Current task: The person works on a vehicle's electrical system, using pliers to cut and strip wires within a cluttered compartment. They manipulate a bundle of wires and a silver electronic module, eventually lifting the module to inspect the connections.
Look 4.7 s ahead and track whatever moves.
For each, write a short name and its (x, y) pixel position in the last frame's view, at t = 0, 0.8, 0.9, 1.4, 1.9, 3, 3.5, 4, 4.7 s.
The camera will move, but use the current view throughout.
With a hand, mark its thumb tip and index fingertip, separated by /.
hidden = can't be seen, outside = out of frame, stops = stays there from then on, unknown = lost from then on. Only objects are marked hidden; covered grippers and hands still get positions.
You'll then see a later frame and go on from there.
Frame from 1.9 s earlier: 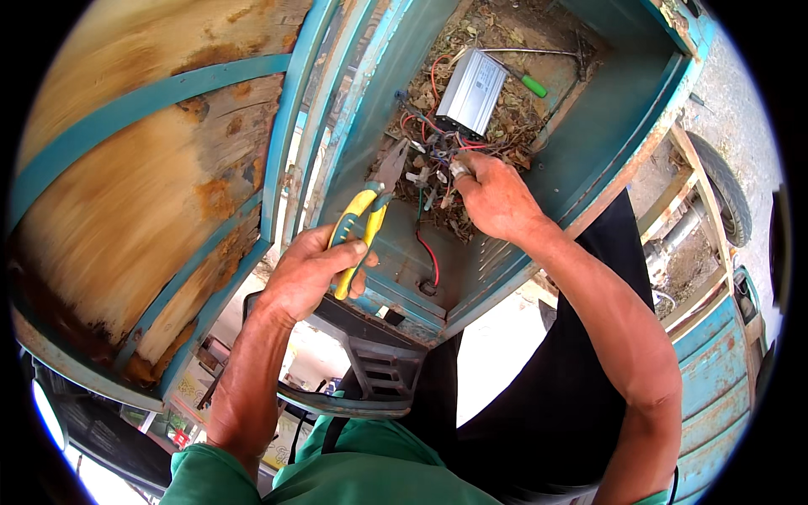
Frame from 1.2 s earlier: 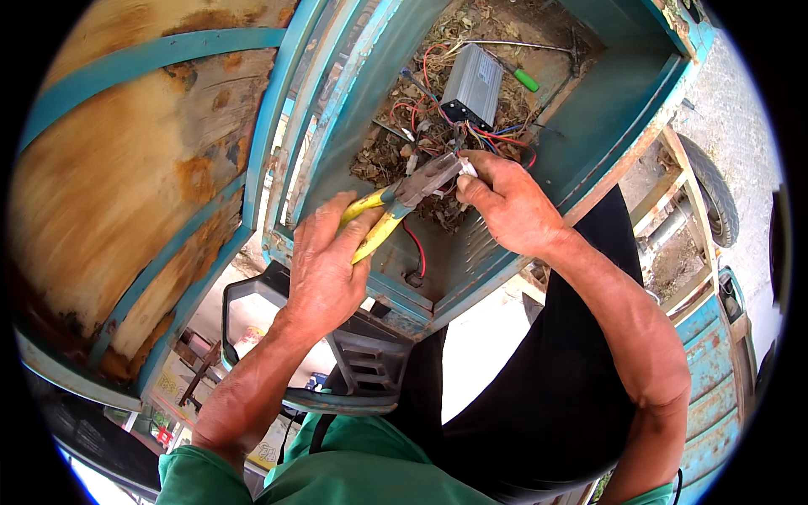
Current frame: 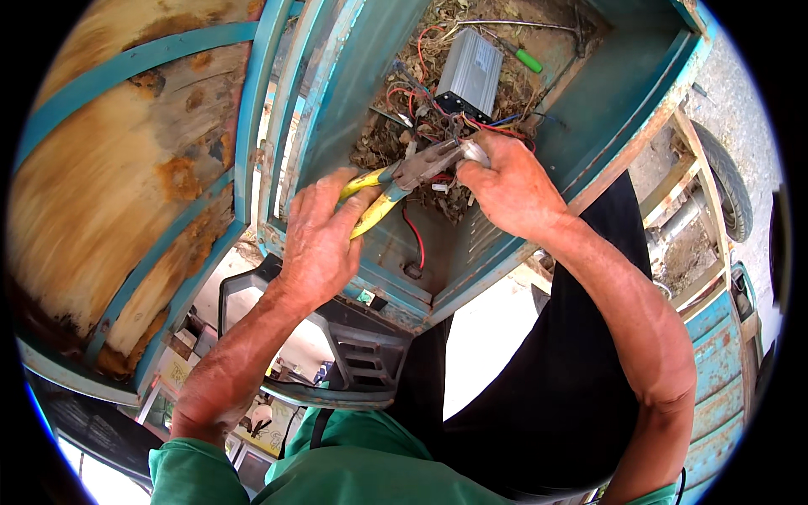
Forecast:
yellow-handled pliers: (395, 182) (384, 200) (363, 186) (372, 209) (379, 203) (370, 233) (359, 210) (372, 208) (378, 211)
silver electronic module: (470, 76) (470, 79) (467, 89) (462, 92) (466, 95) (465, 98) (469, 90) (465, 91) (463, 94)
white plastic wire connector: (473, 153) (460, 175) (459, 196) (453, 174) (457, 177) (454, 202) (456, 183) stops
bundle of multicolored wires: (454, 129) (457, 140) (458, 150) (448, 149) (446, 148) (444, 155) (451, 142) stops
left hand: (350, 227)/(368, 190) (355, 224)/(346, 213) (354, 219)/(343, 209) (357, 250)/(352, 219) (335, 245)/(349, 211) (355, 257)/(343, 246) (361, 245)/(349, 242) (355, 247)/(349, 215) (352, 244)/(352, 218)
right hand: (468, 167)/(472, 168) (457, 192)/(469, 195) (455, 199)/(465, 201) (451, 185)/(463, 190) (457, 189)/(460, 172) (454, 217)/(452, 201) (452, 200)/(457, 186) (452, 195)/(459, 184) (442, 194)/(461, 188)

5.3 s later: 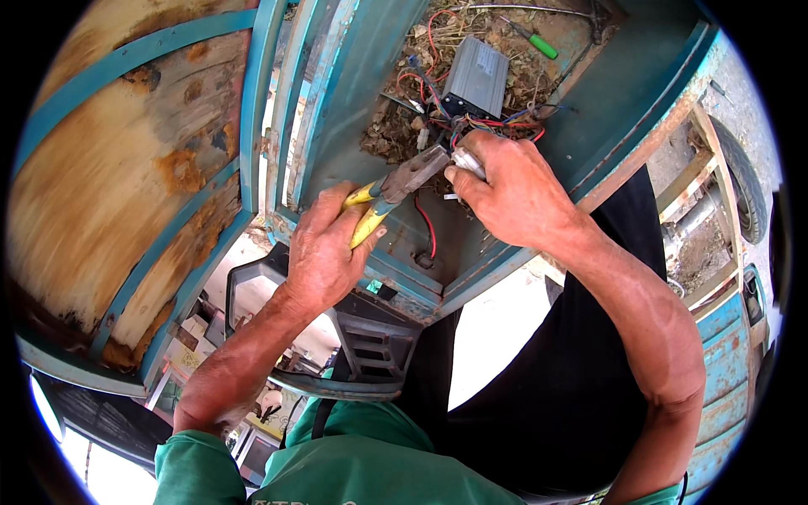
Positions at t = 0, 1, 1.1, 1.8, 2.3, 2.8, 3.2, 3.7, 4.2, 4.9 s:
yellow-handled pliers: (385, 196) (399, 209) (400, 210) (383, 177) (399, 152) (390, 126) stops
white plastic wire connector: (467, 162) (467, 163) (468, 162) (465, 165) (459, 128) (433, 126) (452, 134) (476, 101) (496, 63) (492, 71)
bundle of multicolored wires: (456, 130) (451, 128) (451, 127) (446, 135) (439, 156) (440, 157) (456, 151) (438, 131) (448, 126) (454, 154)
left hand: (373, 230)/(364, 202) (397, 242)/(385, 248) (401, 245)/(390, 259) (390, 218)/(373, 224) (395, 184)/(377, 173) (422, 146)/(413, 124) (441, 156)/(428, 139) (406, 144)/(399, 135) (392, 86)/(396, 83) (479, 178)/(479, 182)
right hand: (458, 174)/(474, 166) (458, 176)/(467, 164) (459, 174)/(468, 162) (459, 176)/(472, 169) (459, 141)/(466, 136) (445, 136)/(454, 132) (462, 142)/(470, 136) (498, 112)/(494, 109) (508, 80)/(509, 67) (506, 77)/(508, 65)

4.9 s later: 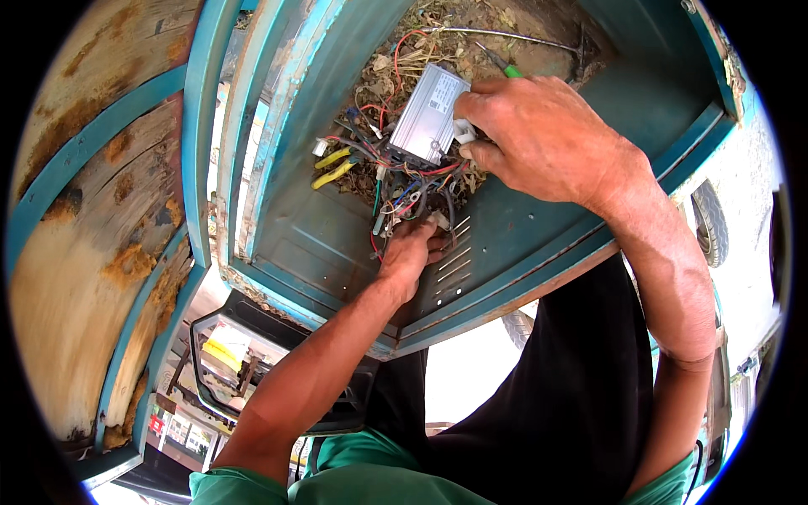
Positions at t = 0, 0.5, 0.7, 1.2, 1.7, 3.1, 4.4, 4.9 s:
silver electronic module: (429, 114) (429, 114) (429, 114) (429, 114) (429, 114) (429, 114) (436, 77) (434, 69)
white plastic wire connector: (463, 130) (438, 110) (438, 110) (438, 110) (438, 110) (438, 110) (343, 135) (339, 115)
bundle of multicolored wires: (410, 192) (420, 192) (418, 190) (413, 184) (428, 189) (422, 181) (395, 151) (389, 142)
left hand: (435, 217)/(434, 217) (446, 203)/(449, 217) (445, 199)/(453, 206) (438, 201)/(448, 209) (439, 213)/(449, 219) (446, 225)/(439, 207) (425, 242)/(424, 218) (443, 255)/(439, 227)
right hand: (478, 139)/(481, 122) (481, 121)/(487, 96) (435, 261)/(435, 238) (456, 208)/(455, 198) (471, 219)/(473, 212) (449, 214)/(469, 207) (357, 52)/(368, 82) (381, 5)/(403, 40)

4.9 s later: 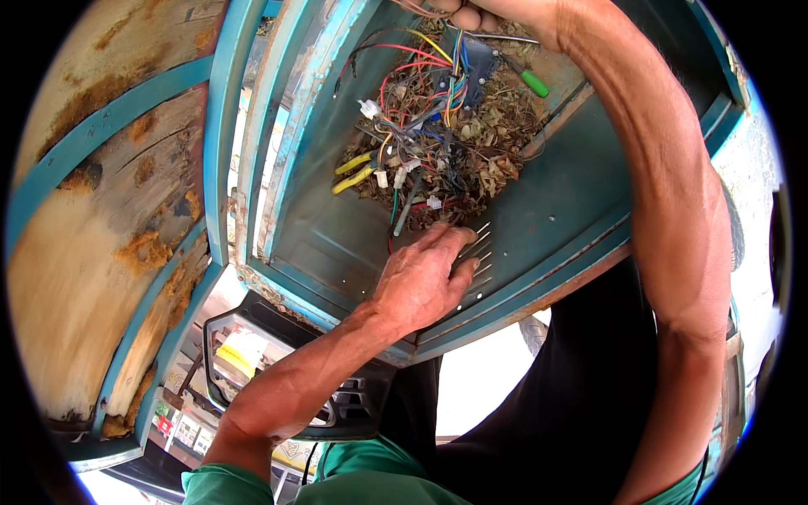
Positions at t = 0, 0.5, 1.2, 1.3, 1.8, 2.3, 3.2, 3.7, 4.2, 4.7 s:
silver electronic module: (462, 71) (486, 73) (493, 78) (488, 75) (485, 69) (494, 70) (491, 62) (489, 61) (498, 56) (490, 56)
white plastic wire connector: (370, 110) (413, 71) (411, 77) (406, 75) (398, 79) (445, 121) (431, 109) (427, 101) (465, 100) (427, 78)
bundle of multicolored wires: (420, 136) (461, 116) (462, 125) (457, 125) (455, 136) (471, 154) (463, 150) (451, 142) (475, 154) (455, 146)
left hand: (468, 258)/(464, 230) (470, 145)/(459, 133) (455, 161)/(452, 143) (446, 166)/(453, 146) (426, 174)/(432, 161) (449, 230)/(460, 221) (470, 212)/(455, 216) (416, 166)/(414, 194) (481, 202)/(470, 229) (470, 211)/(447, 179)
right hand: (414, 3)/(434, 39) (487, 2)/(492, 6) outside outside outside outside outside outside outside outside

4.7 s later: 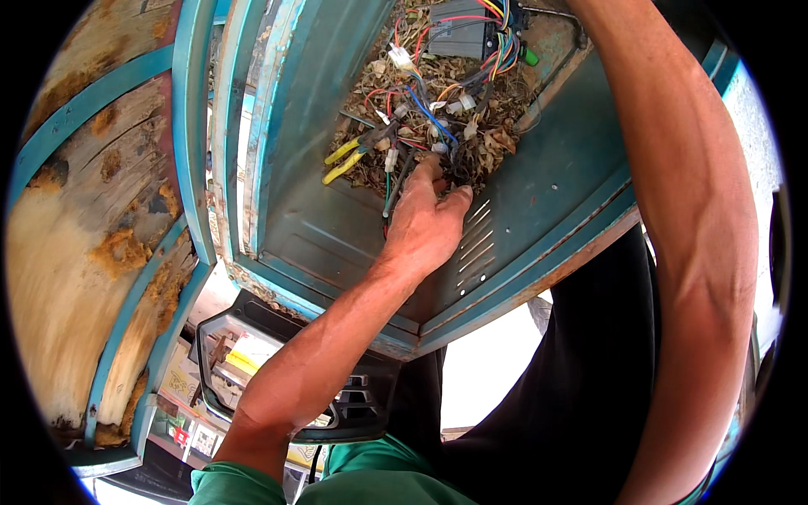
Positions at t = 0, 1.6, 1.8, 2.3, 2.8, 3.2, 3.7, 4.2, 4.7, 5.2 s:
yellow-handled pliers: (355, 149) (355, 149) (355, 149) (355, 149) (355, 149) (349, 146) (349, 140) (377, 216) (429, 204) (431, 194)
silver electronic module: (466, 30) (473, 45) stops
white plastic wire connector: (401, 58) (572, 25) stops
bundle of multicolored wires: (437, 121) (509, 171) (508, 143) (510, 138) (507, 138) (490, 146) (495, 150) stops
left hand: (460, 187)/(433, 158) (496, 221)/(489, 188) (475, 182)/(468, 161) (475, 162)/(465, 140) (413, 263)/(405, 259) (374, 177)/(354, 149) (359, 150)/(344, 148) (435, 264)/(407, 249) (464, 231)/(480, 226) (450, 227)/(449, 220)
right hand: outside (490, 158)/(489, 137) (482, 137)/(489, 139) (480, 135)/(479, 140) (494, 140)/(475, 136) (472, 145)/(452, 142) (477, 150)/(463, 148) (482, 150)/(466, 145) stops

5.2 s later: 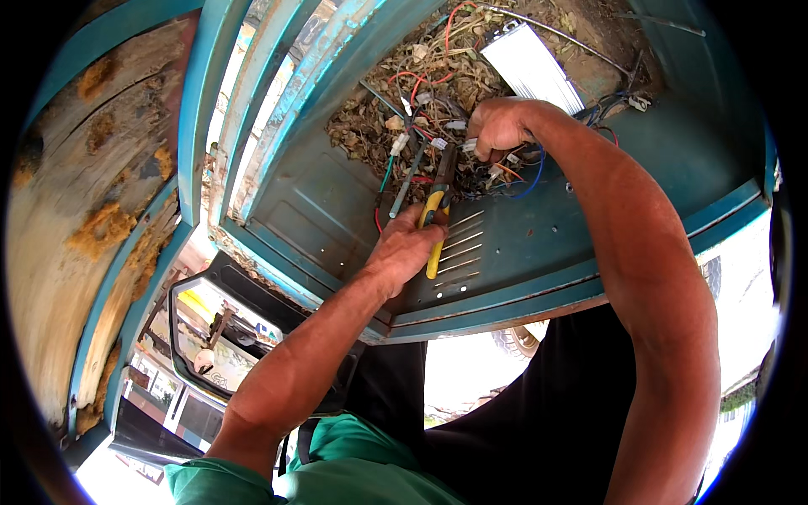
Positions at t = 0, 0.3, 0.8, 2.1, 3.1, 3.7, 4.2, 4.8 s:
yellow-handled pliers: (438, 199) (438, 198) (446, 200) (455, 201) (437, 188) (441, 206) (445, 199) (446, 195)
bundle of multicolored wires: (508, 167) (507, 165) (504, 165) (496, 155) (495, 150) (502, 152) stops
left hand: (441, 229)/(441, 220) (441, 228)/(437, 221) (454, 226)/(447, 222) (444, 196)/(470, 210) (448, 216)/(430, 207) (458, 227)/(461, 228) (459, 232)/(464, 218) (467, 223)/(463, 220)
right hand: (487, 158)/(479, 150) (481, 156)/(479, 151) (476, 153)/(479, 156) (448, 119)/(460, 139) (456, 120)/(466, 140) (460, 139)/(467, 148) (471, 150)/(477, 147) (470, 146)/(470, 140)

